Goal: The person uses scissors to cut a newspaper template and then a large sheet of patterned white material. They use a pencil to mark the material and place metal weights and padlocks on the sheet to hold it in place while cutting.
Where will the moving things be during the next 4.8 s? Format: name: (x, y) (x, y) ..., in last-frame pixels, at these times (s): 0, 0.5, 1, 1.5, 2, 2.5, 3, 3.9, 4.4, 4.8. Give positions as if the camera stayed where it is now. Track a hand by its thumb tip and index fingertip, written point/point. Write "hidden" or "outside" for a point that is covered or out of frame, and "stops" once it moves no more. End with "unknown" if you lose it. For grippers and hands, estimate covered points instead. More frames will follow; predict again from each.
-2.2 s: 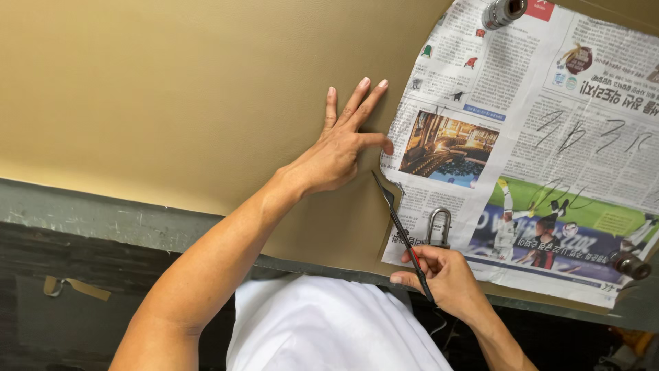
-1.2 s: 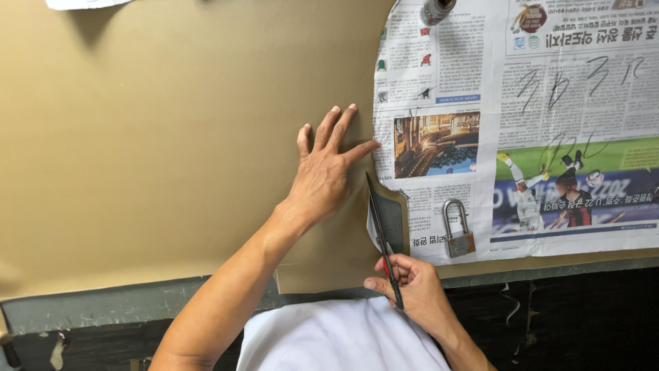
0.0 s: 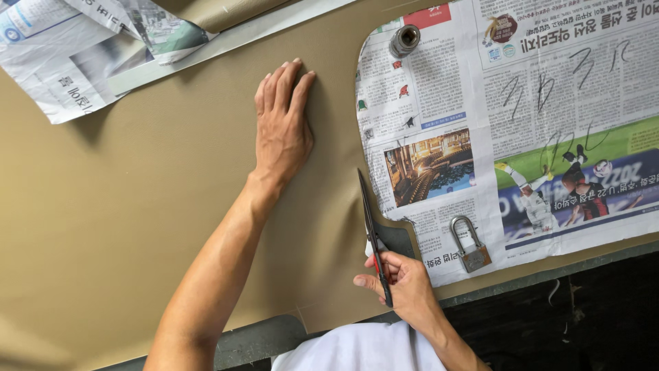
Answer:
red and black scissors: (374, 240) (369, 225) (370, 227) (362, 169) (362, 165) (359, 158) (352, 146) (336, 132) (329, 123) (320, 112)
left hand: (298, 106)/(311, 69) (284, 109)/(294, 69) (380, 114)/(388, 66) (415, 104)/(398, 61) (414, 110)/(397, 66) (414, 111)/(396, 59) (412, 118)/(395, 61) (412, 110)/(394, 62) stops
right hand: (356, 281)/(366, 270) (348, 262)/(358, 252) (345, 241)/(355, 231) (358, 238)/(362, 239) (357, 233)/(367, 238) (355, 218)/(360, 217) (333, 202)/(349, 190) (303, 164)/(317, 171) (295, 142)/(306, 154) (288, 123)/(294, 140)

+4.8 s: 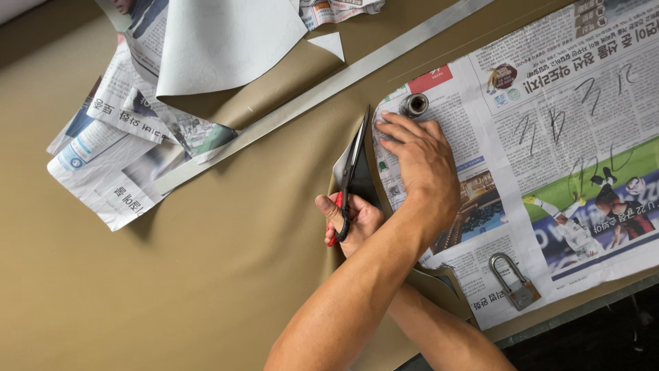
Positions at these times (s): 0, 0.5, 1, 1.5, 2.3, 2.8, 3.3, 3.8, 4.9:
red and black scissors: (346, 180) (334, 168) (329, 155) (324, 144) (330, 205) outside outside outside outside
left hand: (426, 160)/(405, 120) (426, 167)/(402, 122) (428, 168)/(403, 125) (426, 164)/(402, 126) (435, 162)/(407, 120) (445, 155)/(407, 123) (503, 152)/(466, 146) outside outside
right hand: (319, 197)/(326, 209) (303, 184)/(310, 195) (298, 166)/(302, 178) (296, 149)/(295, 164) (303, 245)/(319, 259) outside outside outside outside

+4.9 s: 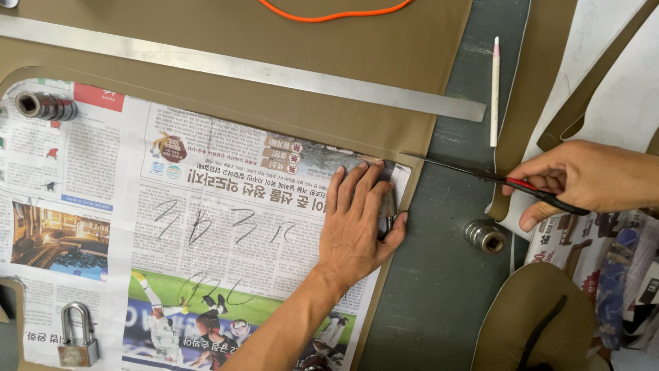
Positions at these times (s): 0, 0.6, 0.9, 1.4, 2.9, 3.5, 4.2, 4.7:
red and black scissors: (492, 177) (470, 170) (440, 159) (407, 151) (231, 109) (238, 88) (215, 80) (198, 75)
left hand: (404, 217)/(388, 186) (403, 215)/(388, 184) (403, 217)/(389, 184) (401, 218)/(389, 186) (393, 215)/(385, 186) (162, 164)/(106, 146) (103, 96)/(51, 74) (99, 94)/(37, 62)
right hand: (526, 223)/(519, 199) (498, 215)/(496, 190) (470, 213)/(477, 183) (433, 202)/(438, 175) (271, 161)/(286, 134) (280, 138)/(286, 114) (243, 135)/(264, 108) (225, 126)/(248, 104)

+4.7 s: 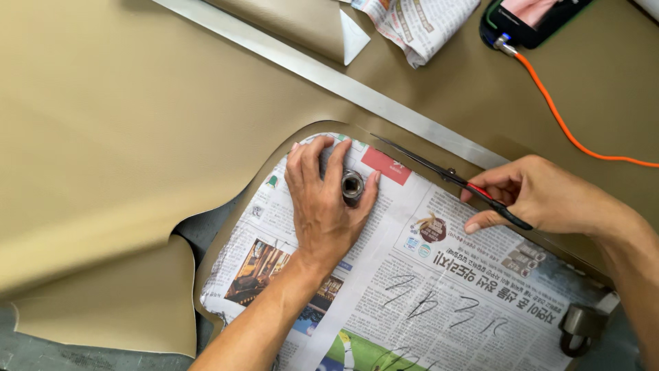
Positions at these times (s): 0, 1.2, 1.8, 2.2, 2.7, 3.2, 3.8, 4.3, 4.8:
red and black scissors: (452, 176) (440, 153) (437, 146) (430, 137) (471, 235) outside outside stops
silver socket weight: (351, 185) (351, 185) (351, 185) (351, 185) (351, 185) (466, 364) outside outside outside
left hand: (374, 176)/(345, 140) (363, 172)/(329, 135) (361, 171)/(327, 135) (360, 170)/(323, 134) (359, 162)/(326, 130) (459, 349)/(464, 325) outside outside outside
right hand: (466, 228)/(473, 207) (456, 204)/(463, 179) (457, 197)/(465, 173) (458, 193)/(456, 163) (455, 301)/(462, 265) outside outside outside outside

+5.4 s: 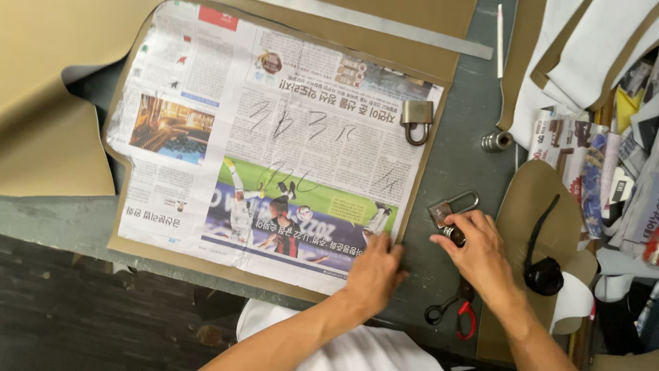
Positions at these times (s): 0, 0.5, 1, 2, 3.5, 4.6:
newspaper template: (273, 149) (273, 149) (273, 149) (273, 149) (43, 129) (86, 111)
wide short-shackle padlock: (417, 121) (423, 115) (433, 119) (522, 151) stops
white marking pencil: (499, 41) (499, 41) (499, 41) (538, 68) (352, 175) (397, 175)
left hand: (404, 279)/(401, 251) (325, 202)/(322, 182) (168, 211)/(148, 200) (90, 213)/(71, 201) outside (285, 217)/(266, 167)
right hand: (435, 237)/(447, 220) (415, 135)/(412, 119) (419, 122)/(428, 101) (545, 68)/(542, 49) (337, 165)/(339, 153) (385, 163)/(386, 155)

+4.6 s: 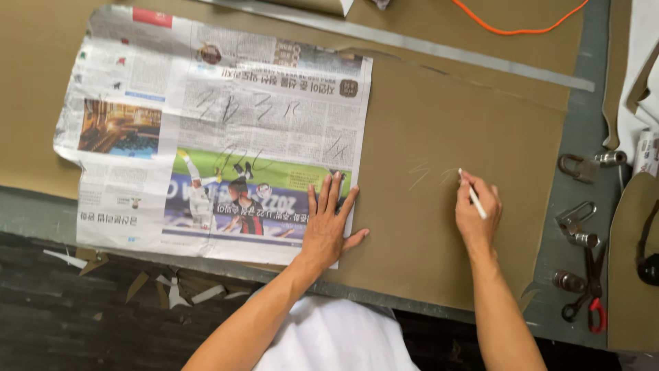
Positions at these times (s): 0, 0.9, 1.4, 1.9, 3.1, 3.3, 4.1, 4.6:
newspaper template: (216, 144) (216, 144) (216, 144) (216, 144) (194, 178) (249, 183) (347, 165) (604, 265)
white marking pencil: (473, 195) (567, 209) (402, 189) (340, 162) (497, 180) (509, 185) (517, 165) (517, 165)
left hand: (368, 234)/(355, 188) (371, 214)/(366, 180) (325, 204)/(309, 171) (314, 210)/(293, 176) (339, 212)/(331, 181) (394, 222)/(387, 186) (185, 206)/(208, 183) (379, 193)/(378, 156)
right hand: (461, 184)/(460, 177) (550, 200)/(546, 198) (386, 187)/(383, 178) (330, 167)/(323, 160) (503, 198)/(503, 157) (490, 194)/(505, 166) (417, 173)/(420, 160) outside

